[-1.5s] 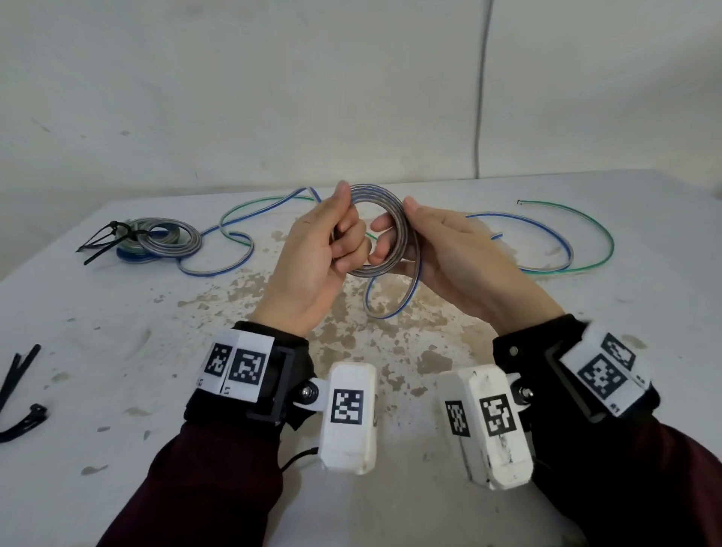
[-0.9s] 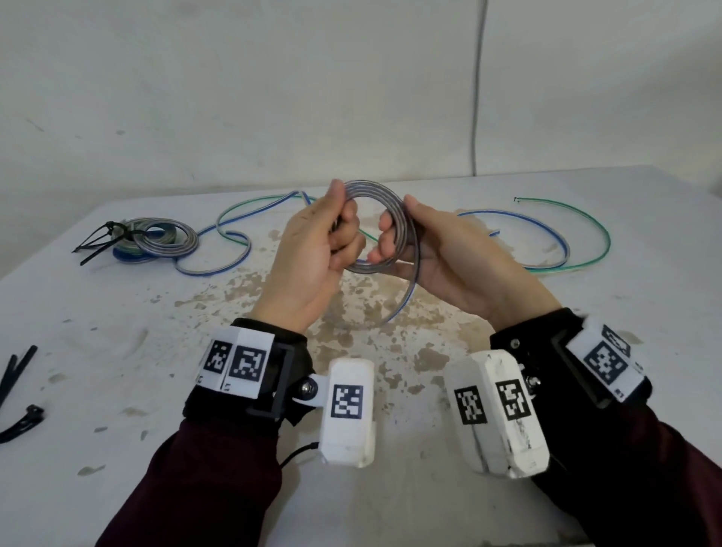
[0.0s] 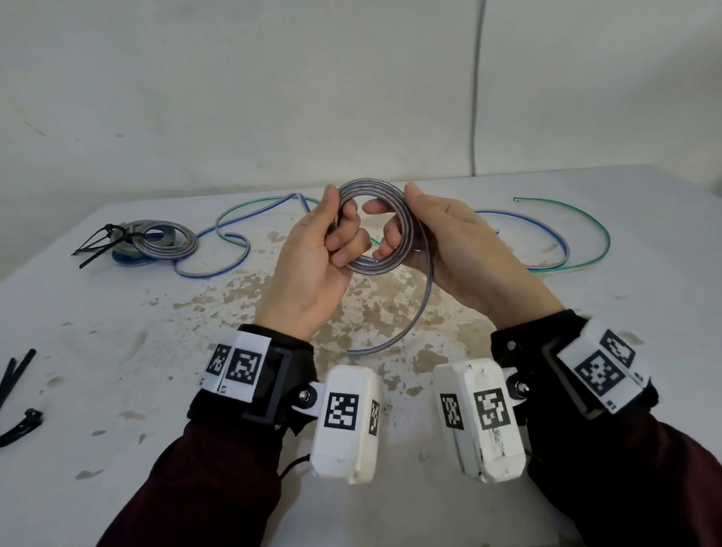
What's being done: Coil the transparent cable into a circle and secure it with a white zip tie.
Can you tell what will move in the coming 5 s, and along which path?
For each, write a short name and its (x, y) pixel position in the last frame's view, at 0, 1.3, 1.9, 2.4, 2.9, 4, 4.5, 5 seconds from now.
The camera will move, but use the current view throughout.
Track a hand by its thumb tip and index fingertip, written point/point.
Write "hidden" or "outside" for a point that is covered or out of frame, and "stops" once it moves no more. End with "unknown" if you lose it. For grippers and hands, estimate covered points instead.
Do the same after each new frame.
transparent cable: (375, 227) (367, 226) (384, 215) (383, 231) (396, 229) (364, 234) (381, 283) (372, 250)
left hand: (331, 190)/(353, 217) (328, 189)/(341, 215) (348, 195)/(364, 217) (364, 220)/(388, 215) (388, 250)/(386, 236) (338, 199)/(336, 237) (375, 244)/(383, 269) (354, 214)/(365, 238)
right hand: (407, 186)/(367, 213) (369, 255)/(371, 245) (416, 184)/(408, 216) (409, 192)/(402, 228) (423, 191)/(411, 221) (397, 208)/(373, 238) (385, 231)/(378, 267) (399, 210)/(374, 240)

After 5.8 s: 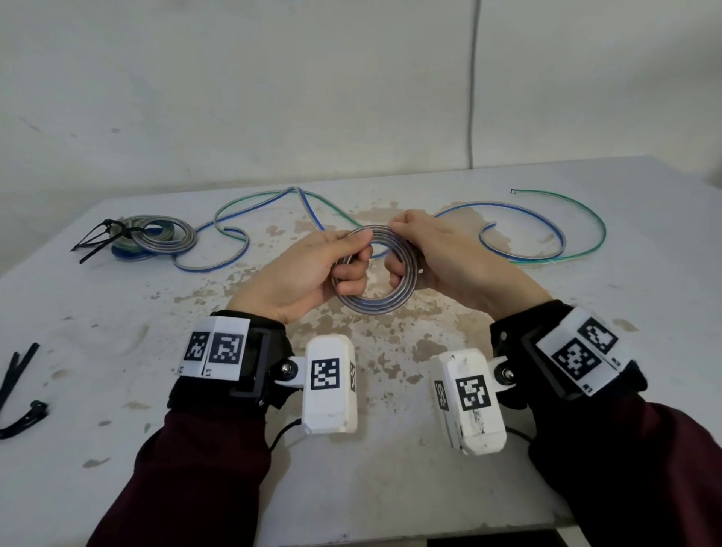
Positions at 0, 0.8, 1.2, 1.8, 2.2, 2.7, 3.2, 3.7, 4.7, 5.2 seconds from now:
transparent cable: (376, 270) (348, 245) (185, 295) (158, 301) (169, 292) (215, 261) (375, 258) (379, 292) (384, 288) (371, 285)
white zip tie: hidden hidden hidden hidden (115, 364) (136, 245) (327, 214) (341, 244) (402, 276) (374, 255)
left hand: (370, 230)/(365, 258) (319, 203)/(335, 240) (63, 303)/(52, 320) (95, 353)/(99, 350) (125, 363)/(106, 371) (134, 255)/(125, 259) (321, 200)/(331, 203) (337, 243)/(349, 246) (369, 238)/(379, 257) (370, 240)/(373, 251)
right hand: (389, 224)/(380, 242) (373, 204)/(357, 235) (215, 253)/(195, 282) (190, 266)/(168, 290) (202, 259)/(180, 282) (245, 230)/(227, 251) (391, 217)/(385, 243) (386, 244)/(383, 276) (387, 239)/(392, 277) (386, 247)/(371, 259)

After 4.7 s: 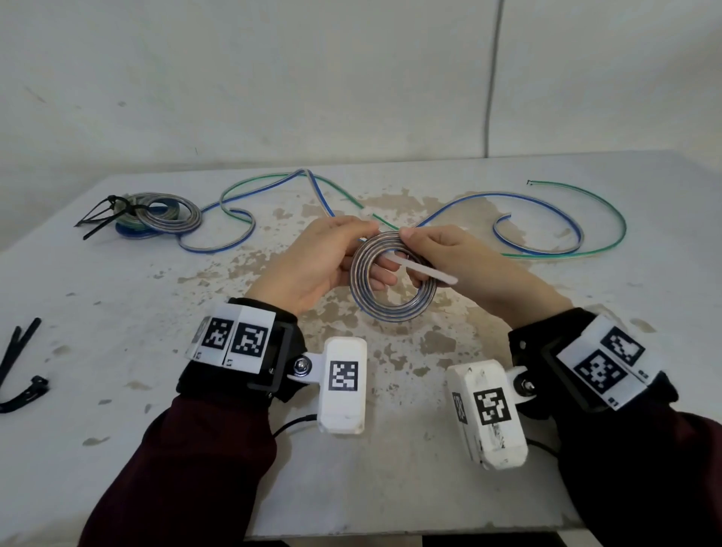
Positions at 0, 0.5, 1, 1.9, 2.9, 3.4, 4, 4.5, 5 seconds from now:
transparent cable: (394, 277) (380, 274) (376, 277) (366, 282) (385, 289) (376, 280) (380, 283) (381, 291) (386, 295)
white zip tie: (413, 265) (385, 242) (397, 218) (399, 246) (414, 233) (400, 230) (393, 231) (403, 231) (411, 235)
left hand: (381, 224)/(390, 244) (381, 226)/(384, 238) (377, 223)/(393, 229) (382, 226)/(395, 244) (391, 231)/(415, 249) (385, 227)/(396, 247) (384, 228)/(395, 246) (393, 237)/(401, 249) (400, 235)/(405, 257)
right hand: (399, 226)/(403, 266) (397, 234)/(381, 246) (398, 215)/(386, 236) (398, 215)/(395, 257) (447, 185)/(446, 192) (410, 226)/(405, 217) (395, 256)/(397, 232) (401, 224)/(399, 233) (412, 211)/(412, 222)

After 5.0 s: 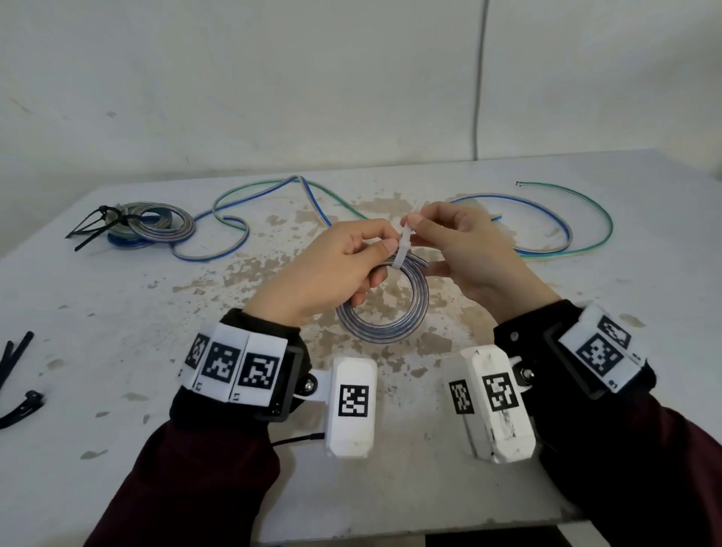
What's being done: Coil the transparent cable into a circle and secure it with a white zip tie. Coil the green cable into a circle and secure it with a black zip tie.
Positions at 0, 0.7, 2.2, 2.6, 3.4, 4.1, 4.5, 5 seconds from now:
transparent cable: (382, 298) (384, 278) (389, 284) (264, 264) (119, 266) (117, 260) stops
white zip tie: (405, 238) (392, 224) (389, 232) (227, 214) hidden hidden hidden hidden
gray cable coil with black tie: (161, 222) (161, 222) (161, 222) (161, 222) (161, 222) (162, 220) (130, 211) (132, 211)
left hand: (394, 238)/(400, 260) (376, 233)/(400, 233) (377, 241)/(391, 257) (251, 234)/(269, 248) (94, 261)/(73, 272) (152, 219)/(138, 220) (107, 212)/(97, 204) (115, 196)/(101, 185)
right hand: (406, 215)/(406, 225) (400, 224)/(393, 223) (383, 207)/(392, 222) (301, 191)/(282, 215) (239, 257)/(230, 259) stops

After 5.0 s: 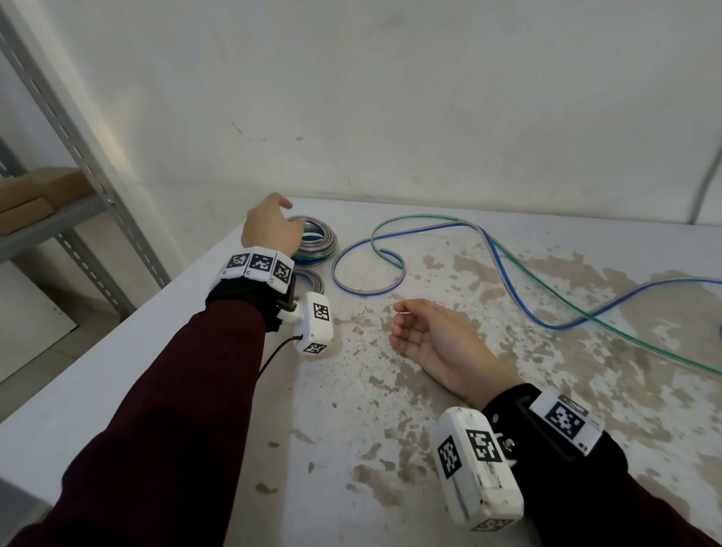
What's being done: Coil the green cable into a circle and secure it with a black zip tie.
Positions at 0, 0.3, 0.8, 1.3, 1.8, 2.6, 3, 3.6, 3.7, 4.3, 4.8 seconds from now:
green cable: (567, 303) (567, 303) (577, 302) (627, 328) outside (677, 305) (673, 312) (641, 310) (644, 312) (651, 317) (633, 362)
left hand: (300, 220)/(291, 208) (367, 238)/(356, 245) (375, 251)/(374, 253) (396, 223)/(423, 212) (718, 71)/outside (603, 276)/(603, 285) (658, 317)/(651, 338) (662, 329)/(654, 345) (658, 324)/(649, 342) (640, 319)/(640, 327) (670, 332)/(648, 328)
right hand: (403, 302)/(395, 308) (407, 302)/(399, 306) (416, 299)/(410, 299) (473, 261)/(470, 264) outside (649, 298)/(621, 310) outside/(677, 317) (712, 290)/(639, 301) (715, 290)/(644, 299) (696, 292)/(654, 306) (661, 319)/(644, 363)

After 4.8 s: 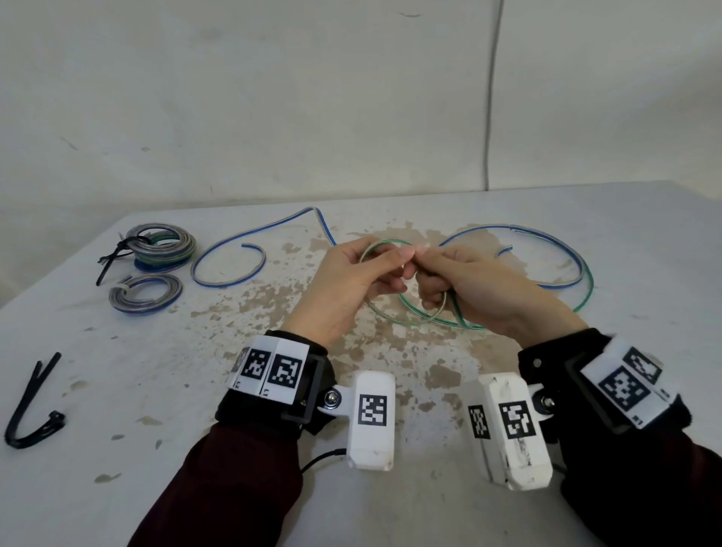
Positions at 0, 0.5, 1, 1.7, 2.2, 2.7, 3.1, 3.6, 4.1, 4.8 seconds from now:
green cable: (417, 285) (409, 287) (420, 273) (423, 284) (408, 272) (410, 286) (405, 288) (412, 287) (390, 244) (398, 279)
left hand: (412, 250)/(412, 255) (386, 246)/(393, 255) (384, 246)/(392, 258) (403, 248)/(408, 274) (377, 240)/(386, 253) (399, 242)/(401, 265) (393, 242)/(400, 271) (393, 228)/(400, 266) (338, 200)/(356, 223) (391, 236)/(380, 269)
right hand: (414, 245)/(405, 278) (414, 247)/(395, 281) (432, 230)/(413, 261) (426, 227)/(410, 266) (418, 237)/(414, 266) (412, 241)/(398, 275) (409, 245)/(410, 277) (421, 228)/(421, 262) (413, 234)/(385, 251) (411, 239)/(393, 265)

